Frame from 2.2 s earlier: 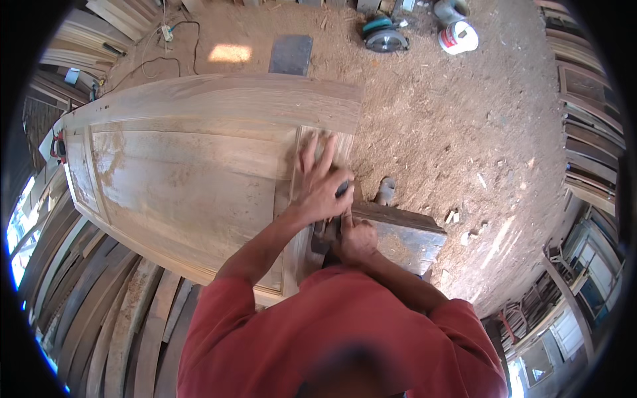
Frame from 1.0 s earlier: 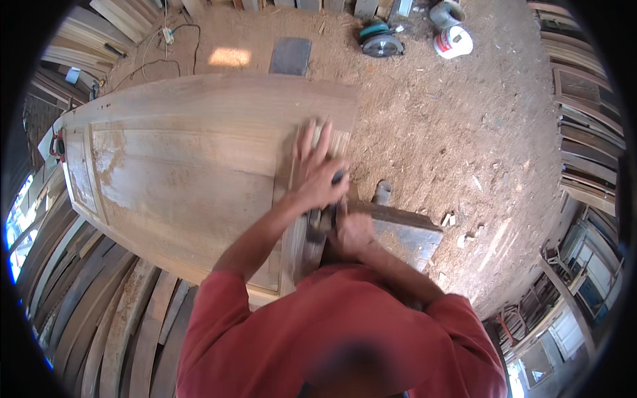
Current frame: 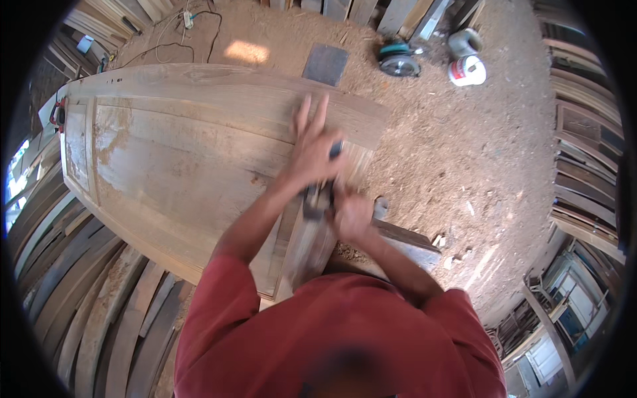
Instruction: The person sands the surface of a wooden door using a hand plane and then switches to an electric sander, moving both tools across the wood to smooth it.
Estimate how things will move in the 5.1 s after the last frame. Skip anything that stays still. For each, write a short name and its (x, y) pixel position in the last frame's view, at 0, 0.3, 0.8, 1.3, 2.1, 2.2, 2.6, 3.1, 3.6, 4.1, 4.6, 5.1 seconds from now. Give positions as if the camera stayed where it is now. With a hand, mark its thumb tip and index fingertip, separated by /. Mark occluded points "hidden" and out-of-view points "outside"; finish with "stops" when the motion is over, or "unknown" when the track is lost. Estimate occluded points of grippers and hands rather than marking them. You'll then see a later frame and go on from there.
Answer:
dark wooden hand plane with crossbar handle: (321, 189) (327, 150) (331, 184) (333, 217) (330, 242) (330, 240) (365, 137) (368, 130) (460, 243) (439, 235) (455, 234) (460, 226)
left hand: (342, 153)/(338, 144) (348, 111)/(345, 103) (352, 143)/(347, 137) (355, 181)/(350, 174) (348, 206)/(346, 198) (348, 206)/(346, 198) (390, 98)/(389, 86) (400, 102)/(395, 88) (350, 165)/(341, 133) (352, 164)/(356, 136) (337, 158)/(308, 143) (341, 134)/(287, 142)
right hand: (328, 209)/(336, 182) (336, 174)/(342, 155) (334, 208)/(343, 184) (338, 236)/(348, 211) (335, 255)/(348, 218) (334, 254)/(348, 218) (366, 161)/(377, 141) (372, 151)/(385, 126) (464, 244)/(456, 248) (443, 234)/(438, 240) (459, 231)/(454, 233) (463, 222)/(461, 226)

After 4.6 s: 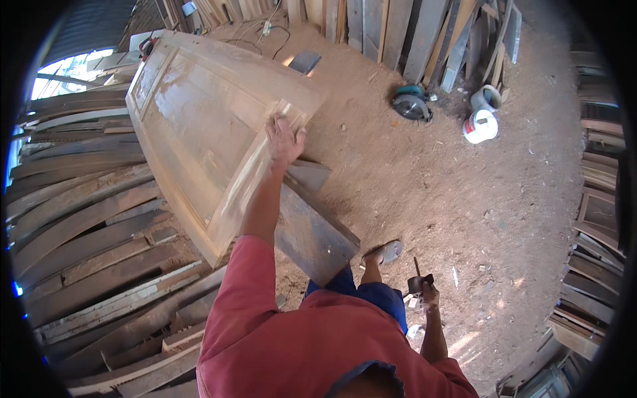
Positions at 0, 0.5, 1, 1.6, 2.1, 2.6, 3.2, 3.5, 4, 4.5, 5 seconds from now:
dark wooden hand plane with crossbar handle: (420, 284) (427, 276) (454, 197) (452, 140) (449, 110) (415, 92) (299, 47) (326, 104) (305, 89) (275, 73) (266, 63)
left hand: (301, 131)/(285, 113) (310, 115)/(275, 112) (378, 132)/(369, 125) (314, 125)/(320, 126) (321, 124)/(325, 132) (330, 117)/(333, 119) (295, 101)/(252, 102) (360, 106)/(312, 107) (332, 87)/(284, 92) (296, 68)/(257, 77) (284, 58)/(251, 67)
right hand: (424, 280)/(419, 283) (432, 272)/(429, 278) (454, 193)/(452, 195) (452, 135)/(461, 141) (447, 103)/(456, 106) (414, 88)/(424, 89) (305, 50)/(292, 33) (355, 110)/(314, 91) (328, 91)/(292, 75) (295, 71)/(266, 62) (276, 57)/(254, 50)

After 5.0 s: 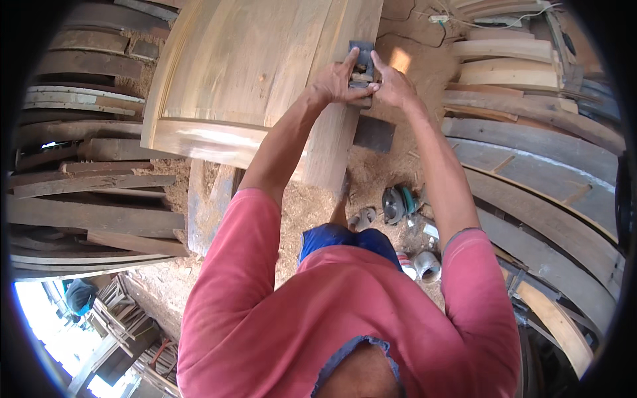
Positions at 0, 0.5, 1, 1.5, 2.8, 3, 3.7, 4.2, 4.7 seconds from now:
dark wooden hand plane with crossbar handle: (360, 74) (313, 135) (318, 128) (326, 176) outside outside (310, 122) (340, 166) (352, 144)
left hand: (372, 101)/(350, 52) (327, 167)/(302, 110) (334, 153)/(306, 98) (333, 210)/(315, 152) (387, 102)/(354, 85) (373, 148)/(340, 145) (320, 190)/(338, 226) (316, 200)/(309, 227) (333, 168)/(320, 196)
right hand: (372, 85)/(375, 48) (326, 162)/(326, 108) (330, 146)/(331, 101) (336, 207)/(340, 155) outside outside (330, 106)/(288, 116) (353, 162)/(316, 176) (368, 136)/(333, 152)

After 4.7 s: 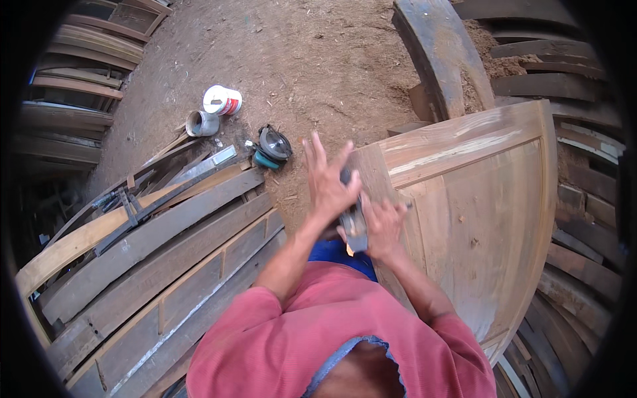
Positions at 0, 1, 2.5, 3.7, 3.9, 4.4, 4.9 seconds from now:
dark wooden hand plane with crossbar handle: (351, 212) (357, 219) (403, 335) (318, 277) (318, 283) (313, 290) (323, 317)
left hand: (354, 175)/(349, 142) (361, 172)/(361, 145) (381, 120)/(370, 116) (365, 244)/(398, 256) (367, 254)/(400, 265) (371, 277)/(401, 286) (394, 317)/(416, 324)
right hand: (343, 228)/(364, 193) (348, 233)/(370, 196) (402, 344)/(402, 335) (321, 281)/(307, 275) (322, 286)/(307, 281) (316, 295)/(302, 291) (324, 323)/(316, 318)

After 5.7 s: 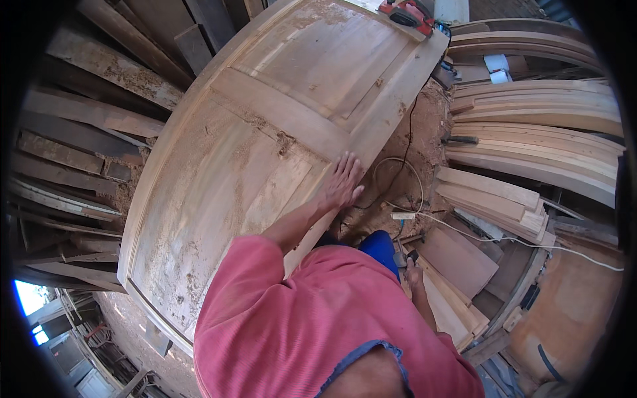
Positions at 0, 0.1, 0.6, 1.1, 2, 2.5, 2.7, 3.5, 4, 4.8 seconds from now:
dark wooden hand plane with crossbar handle: (404, 259) (405, 254) (412, 245) (426, 225) (436, 191) (471, 108) (451, 72) (343, 72) stops
left hand: (359, 189)/(354, 161) (361, 164)/(354, 137) (301, 114)/(282, 101) (347, 160)/(344, 141) (308, 132)/(284, 121) (307, 135)/(287, 122) (306, 133)/(284, 122) (304, 133)/(280, 125) (295, 131)/(273, 128) (410, 102)/(395, 77)
right hand: (407, 258)/(403, 266) (410, 252)/(405, 261) (415, 244)/(412, 255) (430, 226)/(431, 233) (438, 193)/(439, 201) (478, 113)/(474, 121) (457, 77)/(454, 84) (383, 8)/(368, 15) unknown

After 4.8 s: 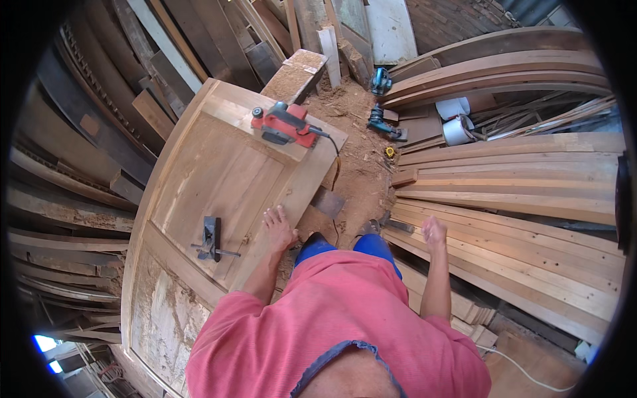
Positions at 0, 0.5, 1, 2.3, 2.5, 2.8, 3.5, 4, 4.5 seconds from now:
red electric planer: (285, 125) (285, 125) (285, 125) (285, 125) (285, 130) (287, 126) (228, 111) (231, 121) (241, 119)
left hand: (297, 231)/(279, 206) (287, 233)/(273, 210) (298, 232)/(274, 211) (368, 146)/(348, 154) (372, 130)/(356, 144) (364, 129)/(354, 144) (334, 153)/(335, 155) (338, 164)/(336, 158) (342, 168)/(352, 172)
right hand: (431, 215)/(425, 222) (417, 242)/(413, 247) (391, 176)/(392, 181) (298, 107)/(290, 104) (282, 130)/(274, 127) (273, 124)/(273, 123) (223, 112)/(220, 117) (219, 118)/(206, 118) (226, 148)/(207, 149)

